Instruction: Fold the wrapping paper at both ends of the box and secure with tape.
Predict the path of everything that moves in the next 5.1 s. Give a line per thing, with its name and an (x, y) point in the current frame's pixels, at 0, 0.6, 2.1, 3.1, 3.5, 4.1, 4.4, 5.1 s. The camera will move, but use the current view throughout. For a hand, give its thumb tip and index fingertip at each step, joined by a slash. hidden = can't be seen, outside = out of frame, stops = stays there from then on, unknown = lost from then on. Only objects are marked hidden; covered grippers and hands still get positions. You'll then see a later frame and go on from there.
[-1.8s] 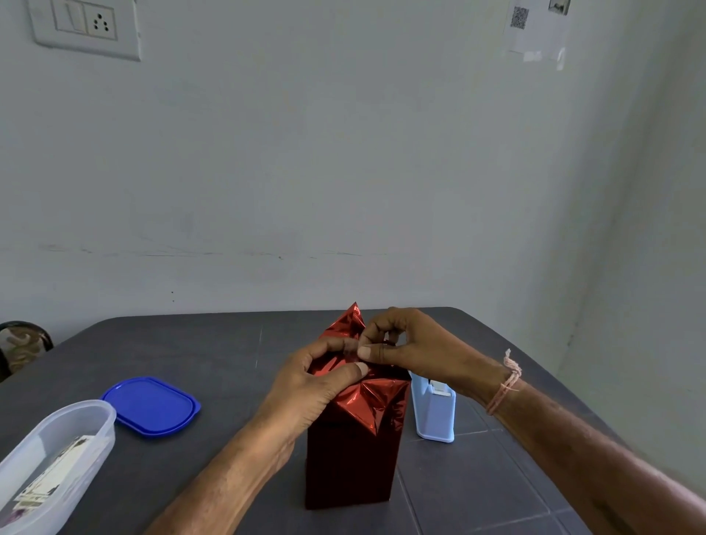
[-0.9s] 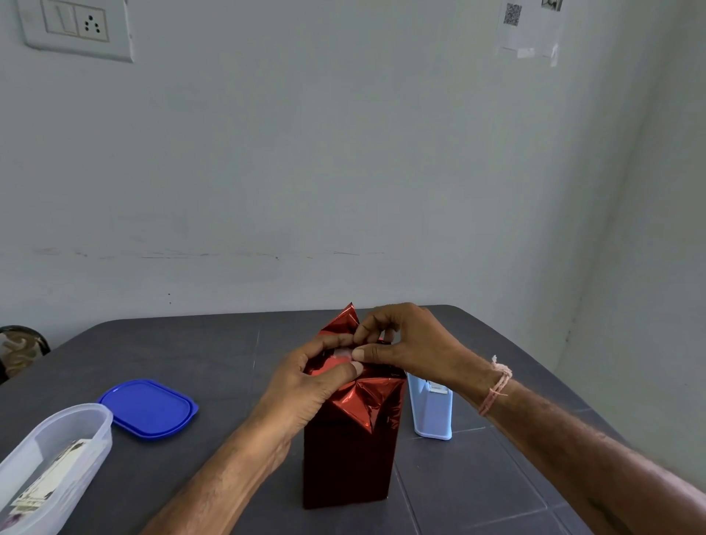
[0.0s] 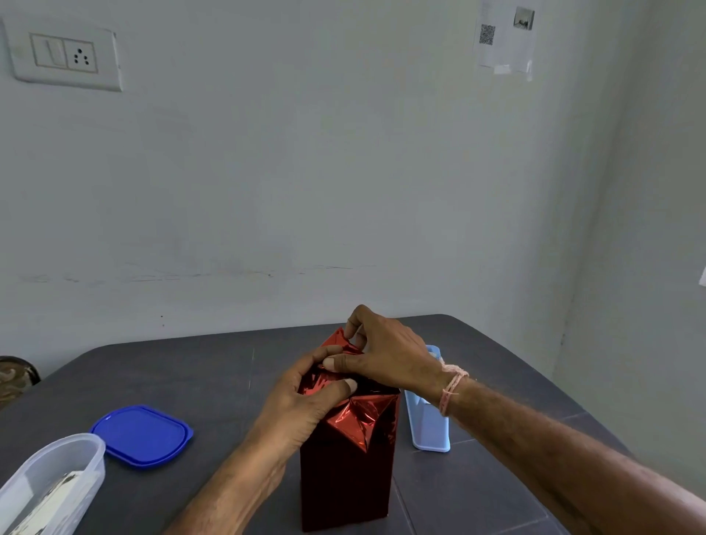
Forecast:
left hand: (353, 382)/(344, 345) (357, 377)/(337, 338) (332, 393)/(313, 372) (329, 386)/(325, 372) (331, 378)/(327, 369) (331, 373)/(330, 365) (330, 375)/(336, 362) (336, 380)/(324, 355)
right hand: (325, 356)/(349, 332) (376, 359)/(376, 360) (375, 385)/(371, 365) (375, 378)/(374, 371) (369, 368)/(371, 367) (367, 360)/(367, 359) (367, 361)/(368, 359) (354, 362)/(358, 349)

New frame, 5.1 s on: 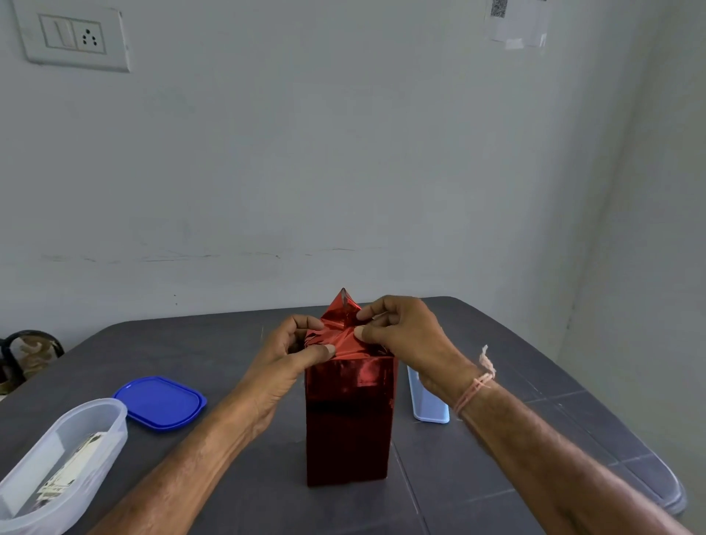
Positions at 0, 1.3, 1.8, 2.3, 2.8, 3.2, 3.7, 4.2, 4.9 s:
left hand: (338, 350)/(328, 328) (334, 352)/(348, 338) (335, 354)/(349, 335) (336, 353)/(349, 334) (347, 330)/(351, 337) (357, 333)/(328, 329) (352, 334)/(340, 338) stops
right hand: (356, 335)/(359, 323) (351, 327)/(359, 312) (373, 342)/(375, 344) (378, 325)/(375, 328) (371, 341)/(371, 340) (371, 342)/(371, 341) (371, 338)/(371, 338) (372, 338)/(368, 335) (438, 364)/(445, 380)

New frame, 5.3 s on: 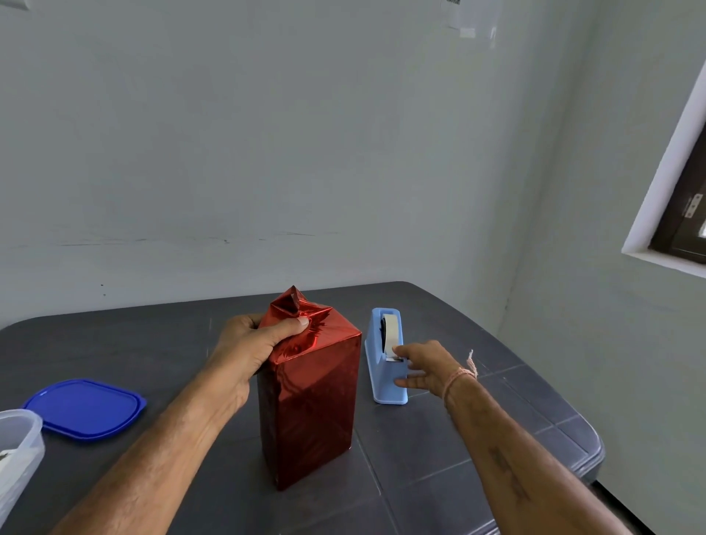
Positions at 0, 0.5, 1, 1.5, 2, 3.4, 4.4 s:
piece of clear tape: hidden hidden hidden (393, 366) (394, 366) (365, 312) (321, 314)
right hand: (392, 355)/(400, 356) (387, 352)/(398, 356) (394, 366)/(396, 372) (392, 370)/(392, 376) (391, 369)/(393, 378) (373, 303)/(372, 327) (313, 323)/(329, 319)

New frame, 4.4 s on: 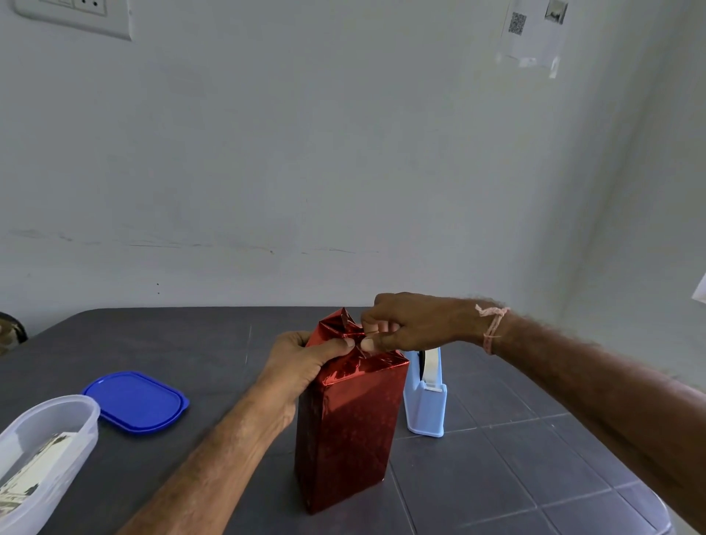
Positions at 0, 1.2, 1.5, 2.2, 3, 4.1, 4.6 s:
right hand: (360, 344)/(375, 342) (379, 335)/(382, 356) (359, 343)/(373, 351) (373, 340)/(375, 351) (385, 326)/(378, 347) (429, 382)/(434, 383) (429, 382)/(433, 388)

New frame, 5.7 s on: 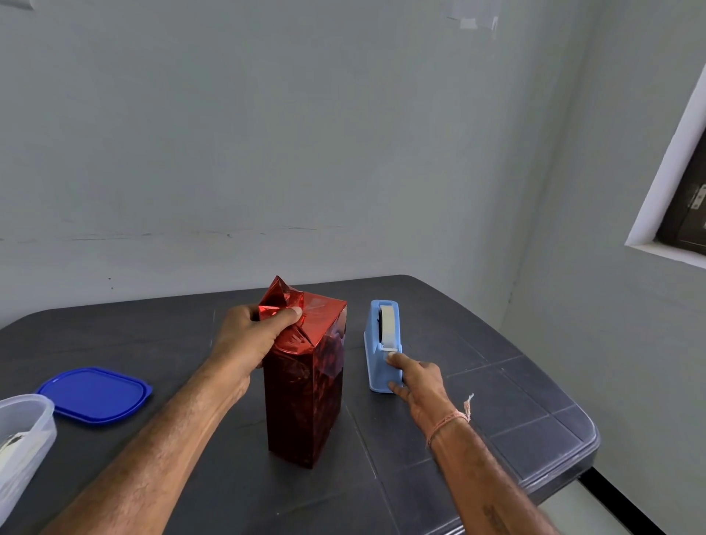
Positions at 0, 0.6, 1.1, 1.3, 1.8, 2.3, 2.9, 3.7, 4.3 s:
piece of clear tape: hidden (391, 354) (392, 357) (393, 359) (389, 372) (349, 301) (296, 310) (300, 321) (302, 317)
right hand: (386, 356)/(395, 364) (386, 358)/(383, 371) (388, 359)/(390, 370) (390, 362)/(391, 372) (387, 374)/(386, 386) (352, 296)/(351, 319) (289, 315)/(311, 317) (287, 332)/(318, 321) (295, 329)/(312, 302)

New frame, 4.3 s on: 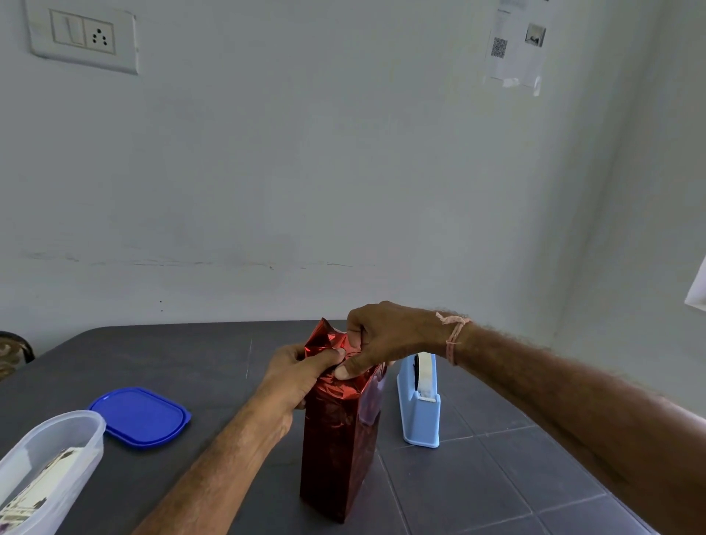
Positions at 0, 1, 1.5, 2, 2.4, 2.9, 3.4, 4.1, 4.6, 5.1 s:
box wrapped in shiny red paper: (342, 425) (345, 424) (348, 419) (348, 421) (347, 420) (350, 424) (350, 422) (348, 435) (347, 441) (348, 444)
left hand: (344, 347)/(339, 355) (344, 349)/(336, 360) (355, 335)/(358, 341) (343, 313)/(342, 317) (343, 307)/(348, 298) (348, 356)/(336, 336) (343, 360)/(341, 350) (348, 409)/(332, 354) (344, 413)/(333, 358) (348, 419)/(336, 361)
right hand: (340, 372)/(357, 345) (335, 365)/(354, 345) (368, 356)/(363, 347) (368, 354)/(364, 353) (362, 347)/(359, 354) (363, 333)/(359, 335) (348, 313)/(348, 316) (348, 327)/(350, 330) (351, 371)/(359, 370) (348, 381)/(356, 379)

